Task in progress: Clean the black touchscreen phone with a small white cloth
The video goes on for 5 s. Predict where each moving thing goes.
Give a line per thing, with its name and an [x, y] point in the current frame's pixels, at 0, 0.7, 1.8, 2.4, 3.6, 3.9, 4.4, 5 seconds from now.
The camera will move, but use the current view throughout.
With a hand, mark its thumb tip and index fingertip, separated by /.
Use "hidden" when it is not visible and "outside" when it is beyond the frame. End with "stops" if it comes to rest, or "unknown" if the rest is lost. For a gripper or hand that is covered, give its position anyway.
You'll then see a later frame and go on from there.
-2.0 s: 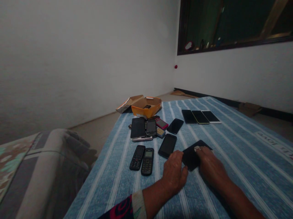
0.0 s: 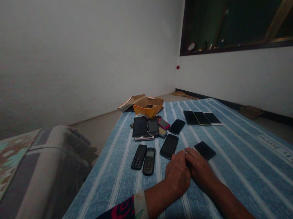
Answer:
small white cloth: [186, 153] [186, 149] [186, 151] [194, 144] [185, 151] [192, 146] [197, 144] [197, 143]
right hand: [189, 161]/[179, 157] [185, 156]/[183, 159] [192, 153]/[185, 154] [203, 148]/[193, 146] [187, 157]/[179, 156] [200, 149]/[191, 148] [204, 148]/[197, 145] [203, 146]/[197, 145]

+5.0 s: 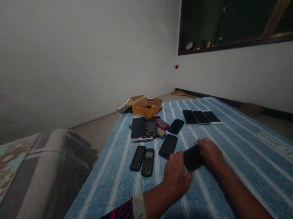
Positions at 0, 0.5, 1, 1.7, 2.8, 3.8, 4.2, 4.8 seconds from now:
small white cloth: [197, 142] [205, 148] [205, 150] [200, 152] [195, 159] [210, 154] [199, 155] [189, 162]
right hand: [203, 146]/[197, 144] [210, 154]/[206, 152] [209, 156]/[205, 153] [204, 159]/[200, 153] [201, 168]/[196, 166] [213, 153]/[213, 157] [205, 163]/[201, 163] [195, 172]/[189, 171]

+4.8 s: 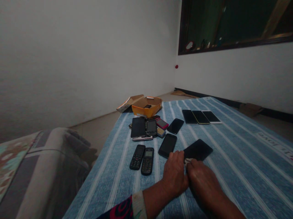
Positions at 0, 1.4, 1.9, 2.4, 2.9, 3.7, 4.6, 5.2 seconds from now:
small white cloth: [188, 161] [186, 154] [186, 150] [185, 150] [189, 143] [188, 149] [186, 150] [199, 147]
left hand: [187, 172]/[185, 154] [182, 161]/[185, 158] [187, 168]/[186, 158] [192, 170]/[186, 154] [191, 173]/[185, 155] [191, 170]/[186, 156] stops
right hand: [194, 170]/[188, 170] [185, 163]/[180, 161] [187, 159]/[182, 155] [187, 157]/[181, 154] [196, 149]/[188, 144] [191, 156]/[186, 153] [185, 158]/[180, 156] [203, 155]/[197, 151]

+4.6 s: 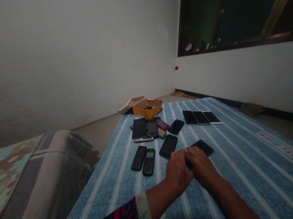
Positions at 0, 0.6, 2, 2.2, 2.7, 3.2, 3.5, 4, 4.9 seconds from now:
small white cloth: [187, 150] [200, 148] [198, 147] [191, 152] [195, 152] [193, 155] [188, 152] [192, 145] [191, 159]
right hand: [187, 159]/[181, 157] [204, 155]/[198, 152] [201, 154]/[195, 152] [195, 161]/[186, 156] [203, 162]/[190, 155] [198, 165]/[187, 159] [187, 166]/[177, 160] [200, 150]/[190, 145] [198, 173]/[185, 164]

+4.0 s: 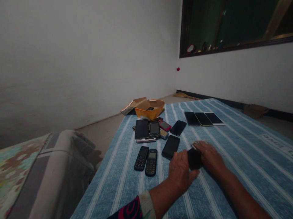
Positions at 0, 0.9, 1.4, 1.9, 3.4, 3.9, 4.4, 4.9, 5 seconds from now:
small white cloth: [195, 145] [193, 160] [209, 152] [193, 158] [203, 144] [203, 145] [198, 147] [198, 149] [200, 147]
left hand: [197, 172]/[187, 152] [196, 172]/[187, 153] [198, 174]/[189, 155] [193, 168]/[189, 158] [194, 169]/[188, 157] [194, 170]/[188, 159] stops
right hand: [202, 151]/[192, 146] [201, 174]/[187, 165] [219, 166]/[205, 153] [199, 171]/[188, 162] [209, 150]/[200, 144] [209, 151]/[200, 145] [200, 154]/[193, 150] [200, 156]/[190, 151] [205, 155]/[195, 149]

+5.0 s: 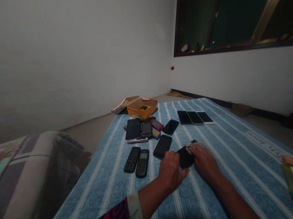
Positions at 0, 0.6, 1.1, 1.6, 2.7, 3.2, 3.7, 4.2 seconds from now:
small white cloth: [191, 147] [184, 152] [196, 146] [181, 152] [178, 151] [180, 148] [191, 140] [178, 148]
left hand: [186, 171]/[180, 160] [184, 169]/[180, 159] [185, 170]/[180, 160] [183, 169]/[180, 153] [180, 168]/[178, 153] [182, 170]/[177, 152] [182, 169]/[177, 154] [180, 168]/[176, 149]
right hand: [196, 155]/[186, 149] [187, 160]/[178, 153] [202, 152]/[193, 145] [183, 160]/[174, 155] [177, 157]/[172, 161] [185, 150]/[178, 150] [197, 144]/[189, 141] [180, 154]/[173, 153]

